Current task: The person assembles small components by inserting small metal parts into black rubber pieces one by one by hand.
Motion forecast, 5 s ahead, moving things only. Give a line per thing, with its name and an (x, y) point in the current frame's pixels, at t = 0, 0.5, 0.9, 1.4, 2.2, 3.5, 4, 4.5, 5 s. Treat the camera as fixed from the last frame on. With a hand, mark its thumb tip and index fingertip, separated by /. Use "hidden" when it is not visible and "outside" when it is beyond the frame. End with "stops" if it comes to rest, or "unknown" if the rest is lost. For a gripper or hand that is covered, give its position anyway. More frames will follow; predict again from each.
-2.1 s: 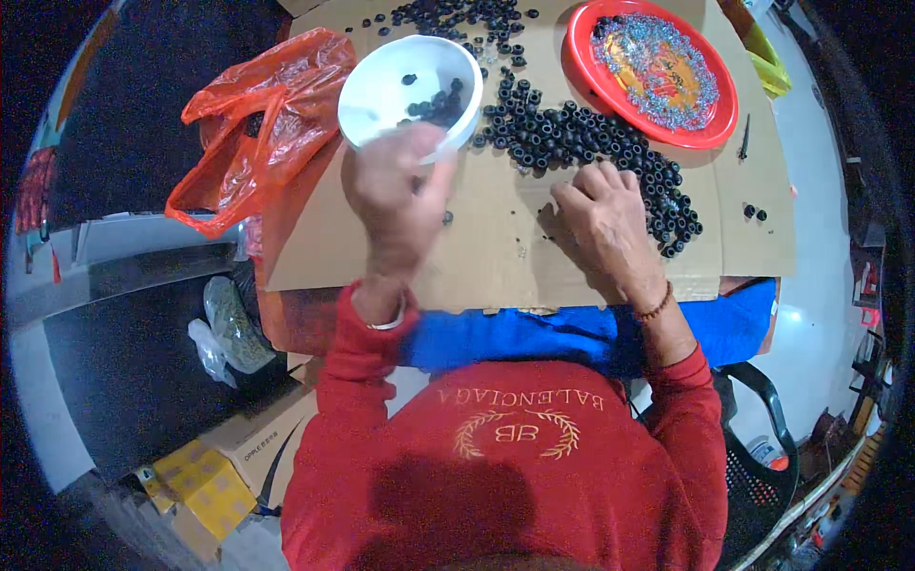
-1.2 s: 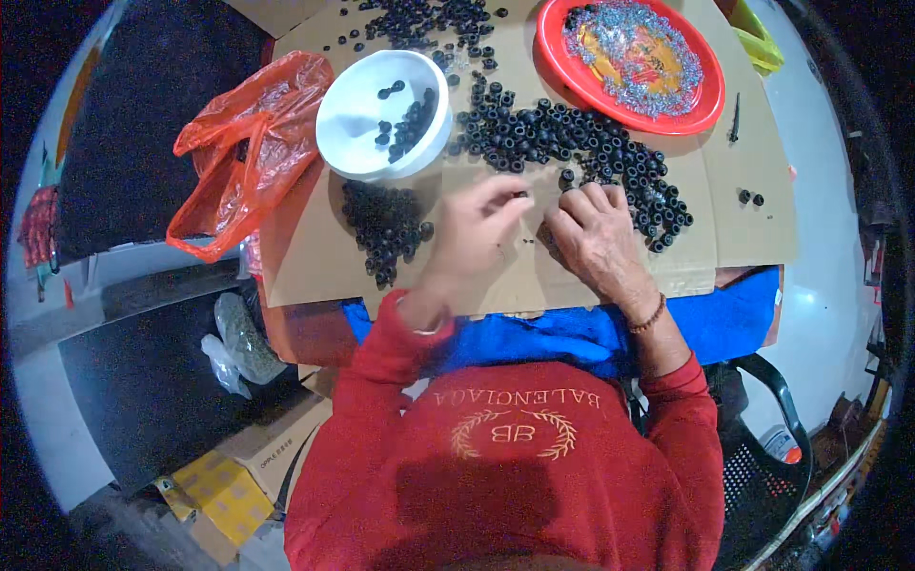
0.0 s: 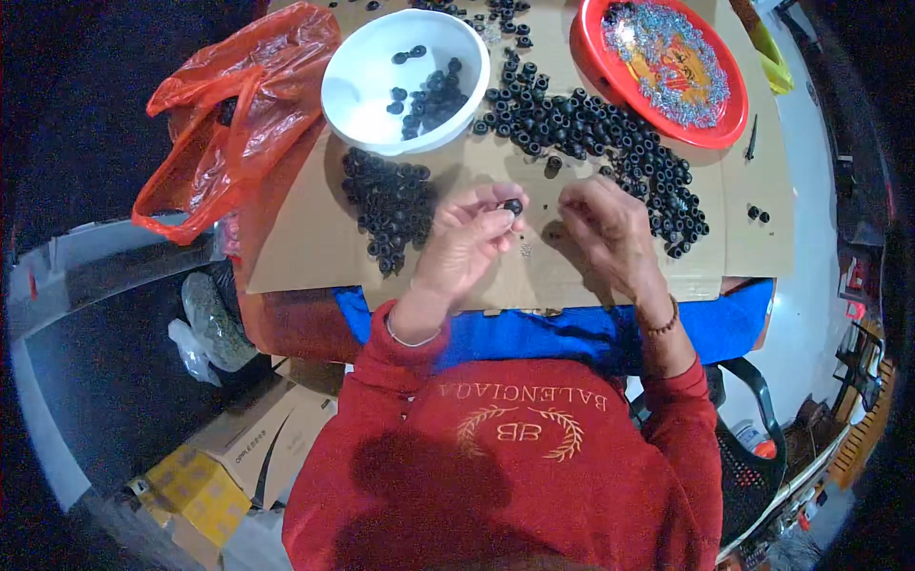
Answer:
black rubber cup: (512, 208) (523, 221) (532, 229) (543, 244) (562, 324) (570, 310) (557, 280) (557, 273) (560, 264)
small metal spring: hidden (545, 231) (546, 237) (554, 249) hidden hidden hidden hidden hidden
left hand: (500, 213)/(512, 189) (502, 221)/(514, 203) (510, 226)/(518, 212) (523, 238)/(532, 228) (554, 322)/(555, 308) (560, 308)/(568, 298) (543, 276)/(552, 265) (542, 270)/(549, 256) (543, 261)/(552, 249)
right hand: (570, 212)/(570, 205) (554, 238)/(563, 234) (550, 243)/(563, 240) (556, 263)/(566, 253) (560, 335)/(582, 317) (595, 221)/(595, 209) (586, 281)/(593, 268) (585, 288)/(587, 278) (585, 284)/(591, 270)

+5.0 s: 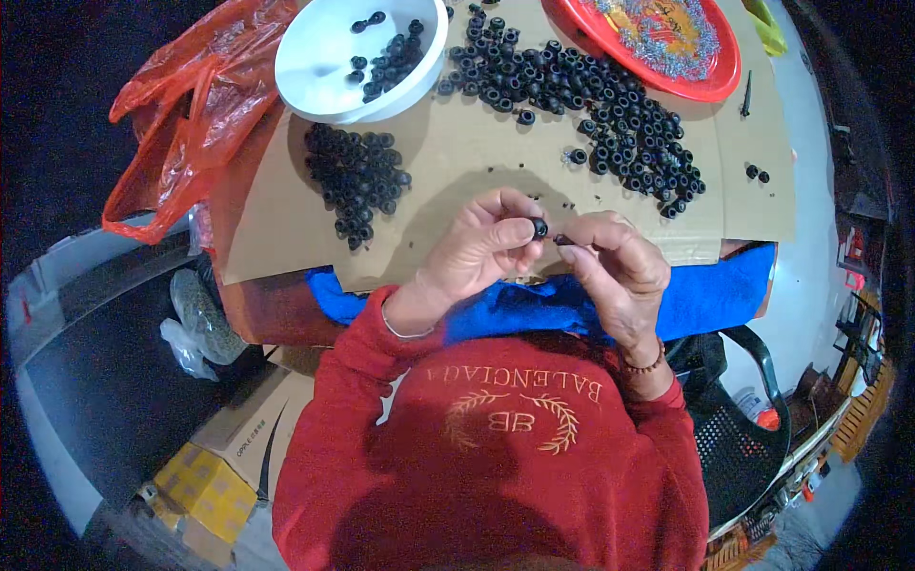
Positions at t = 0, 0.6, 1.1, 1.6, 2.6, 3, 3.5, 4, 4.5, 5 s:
black rubber cup: (539, 228) (543, 235) (541, 263) (547, 282) hidden hidden hidden hidden hidden hidden
black rubber cup: (525, 117) (525, 117) (525, 117) (525, 117) (525, 117) (524, 121) (511, 144) (499, 166) (487, 188) (499, 197)
left hand: (520, 225)/(529, 212) (525, 232)/(534, 219) (533, 249)/(542, 215) (534, 272)/(533, 283) (374, 80)/(353, 72) (518, 134)/(518, 115) (515, 154)/(519, 150) (483, 190)/(480, 158) (479, 203)/(476, 170) (487, 201)/(496, 175)
right hand: (569, 248)/(573, 233) (557, 250)/(568, 242) (546, 292)/(538, 252) (539, 295)/(554, 276) (565, 169)/(566, 155) (560, 220)/(567, 203) (559, 218)/(568, 205) (558, 215)/(562, 203) (573, 203)/(576, 197) (576, 202)/(580, 196)

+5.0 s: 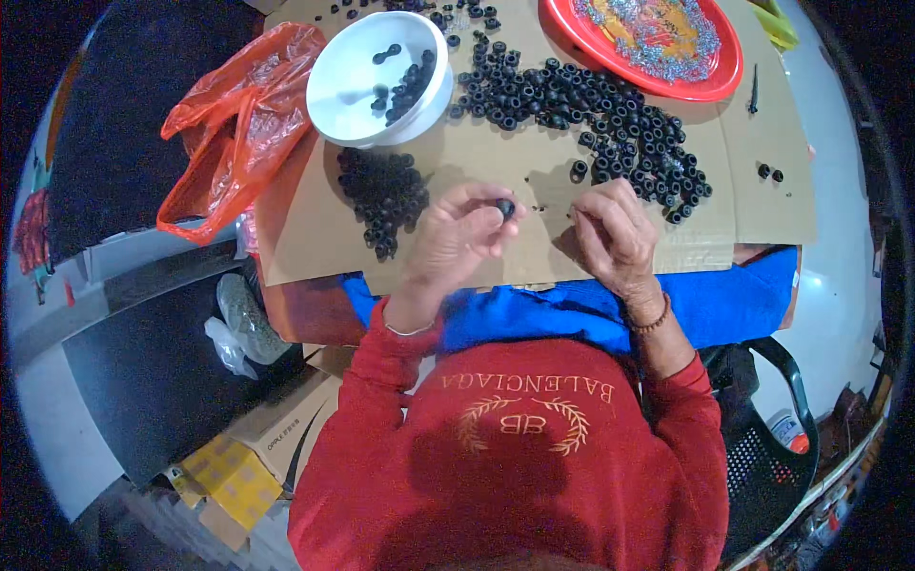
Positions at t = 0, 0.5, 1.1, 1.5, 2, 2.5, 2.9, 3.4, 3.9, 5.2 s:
black rubber cup: (503, 208) (530, 210) (553, 275) (557, 314) (556, 321) (561, 310) (563, 308) (562, 303) (549, 282) (538, 238)
small black valve insert: hidden hidden hidden hidden hidden hidden hidden hidden (583, 213) (562, 251)
small metal spring: hidden (557, 223) (561, 274) hidden hidden hidden hidden hidden hidden hidden
left hand: (493, 213)/(503, 189) (511, 208)/(527, 193) (546, 276)/(557, 269) (550, 306)/(568, 307) (546, 317)/(560, 316) (553, 307)/(566, 305) (555, 309)/(566, 303) (553, 300)/(568, 296) (536, 274)/(553, 272) (521, 234)/(536, 225)
right hand: (582, 212)/(582, 205) (562, 236)/(566, 225) (546, 287)/(565, 267) (568, 290)/(569, 266) (590, 205)/(588, 175) (590, 195)/(580, 173) (599, 175)/(592, 162) (575, 145)/(570, 133) (586, 227)/(579, 202) (566, 258)/(571, 250)

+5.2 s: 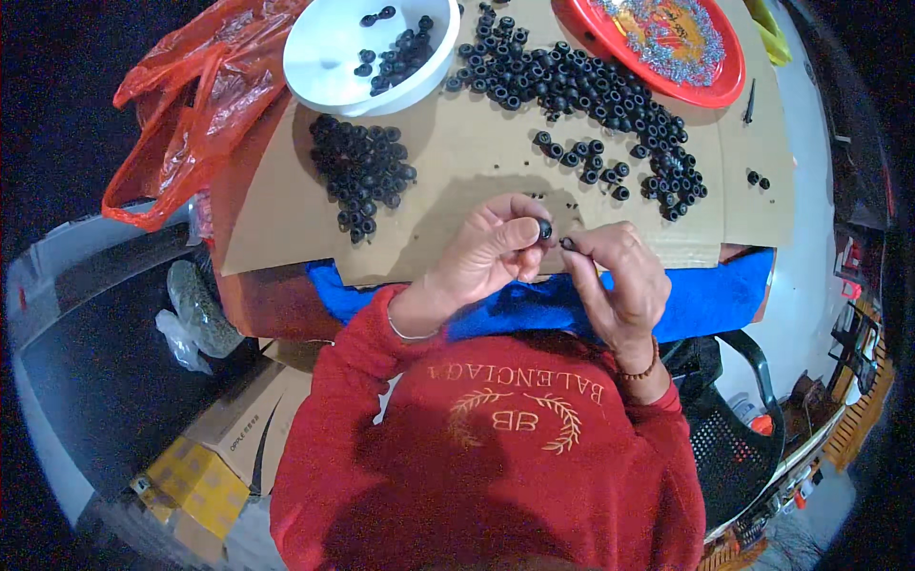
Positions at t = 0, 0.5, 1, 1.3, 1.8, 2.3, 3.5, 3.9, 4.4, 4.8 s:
black rubber cup: (542, 228) (548, 236) (551, 267) (556, 289) (561, 287) (552, 266) hidden hidden hidden hidden
black rubber cup: (542, 138) (542, 138) (542, 138) (542, 138) (542, 138) (542, 138) (539, 132) (529, 163) (529, 181) (530, 188)
left hand: (524, 223)/(538, 214) (532, 232)/(541, 221) (541, 254)/(550, 250) (549, 286)/(550, 281) (551, 284)/(546, 286) (544, 257)/(557, 259) (534, 145)/(542, 124) (506, 170)/(518, 143) (504, 184)/(518, 158) (509, 189)/(521, 166)
right hand: (570, 251)/(579, 244) (560, 251)/(566, 241) (554, 287)/(551, 247) (555, 309)/(558, 278) (550, 303)/(565, 282) (554, 280)/(564, 259) (564, 193)/(566, 187) (570, 194)/(573, 186) (574, 196)/(574, 190) (570, 210)/(573, 204)

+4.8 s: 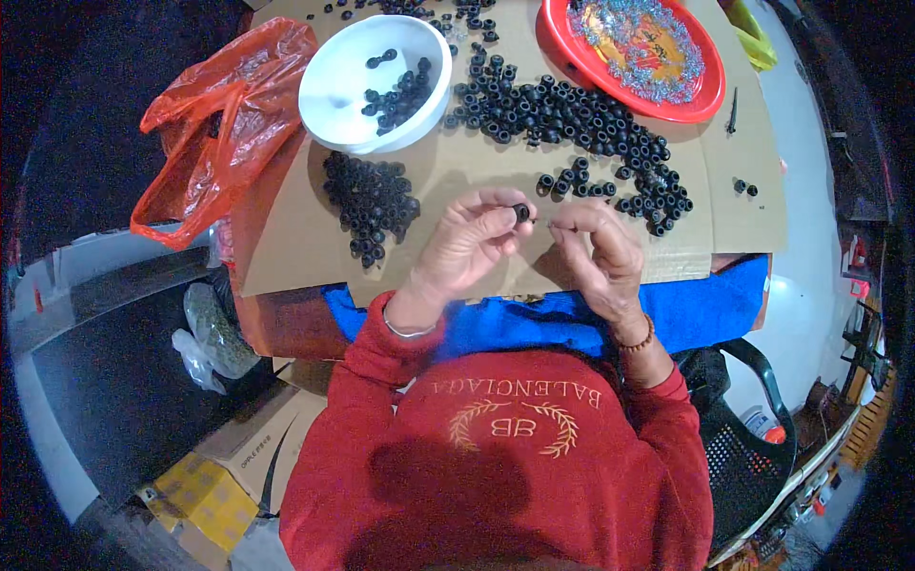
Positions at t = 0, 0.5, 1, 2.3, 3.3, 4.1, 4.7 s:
black rubber cup: (520, 213) (535, 236) (536, 252) (540, 260) (531, 233) (537, 243) (545, 275)
small black valve insert: hidden hidden hidden hidden (562, 238) (547, 249) hidden
left hand: (503, 215)/(513, 193) (516, 236)/(524, 224) (523, 250)/(529, 244) (533, 258)/(539, 249) (515, 230)/(524, 218) (522, 238)/(530, 230) (537, 266)/(547, 237)
right hand: (561, 232)/(562, 225) (545, 254)/(560, 246) (547, 259)/(563, 253) (539, 172)/(532, 153) (562, 250)/(569, 240) (552, 257)/(557, 246) (557, 289)/(549, 260)

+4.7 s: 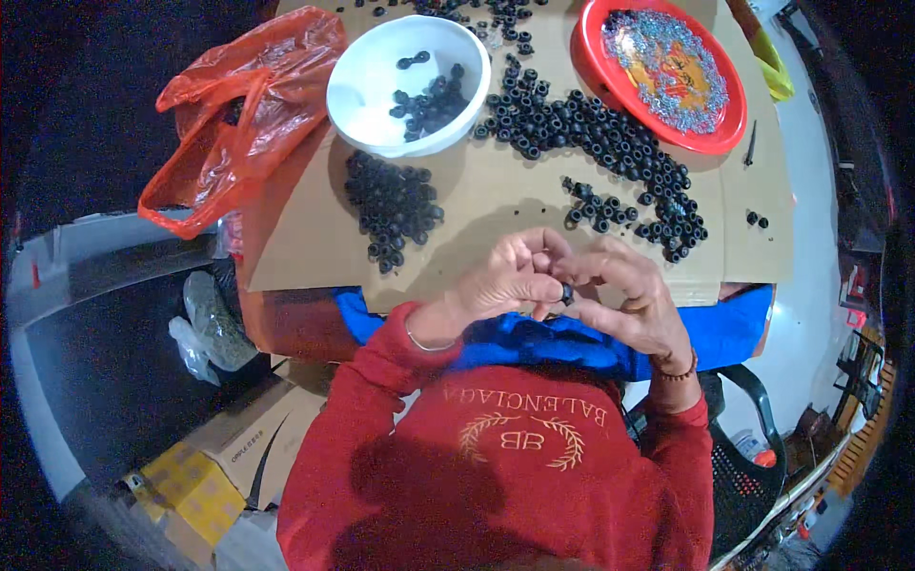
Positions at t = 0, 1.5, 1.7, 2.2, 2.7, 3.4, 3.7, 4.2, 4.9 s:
black rubber cup: (566, 294) (393, 101) (401, 98) hidden hidden hidden hidden hidden hidden
black rubber cup: (580, 190) (580, 190) (580, 190) (566, 187) (554, 185) (536, 207) (541, 212) (546, 226) (536, 207)
left hand: (556, 284)/(566, 256) (403, 109)/(393, 99) (410, 105)/(394, 94) (568, 194)/(577, 178) (543, 194)/(547, 174) (516, 210)/(527, 190) (523, 214)/(529, 195) (535, 227)/(539, 213) (531, 214)/(529, 199)
right hand: (575, 309)/(569, 279) (623, 183)/(624, 178) (617, 178)/(620, 178) (624, 215)/(627, 206) (589, 237)/(593, 227) (554, 261)/(555, 250) (557, 247)/(558, 233) (563, 235)/(567, 225) (588, 230)/(588, 218)

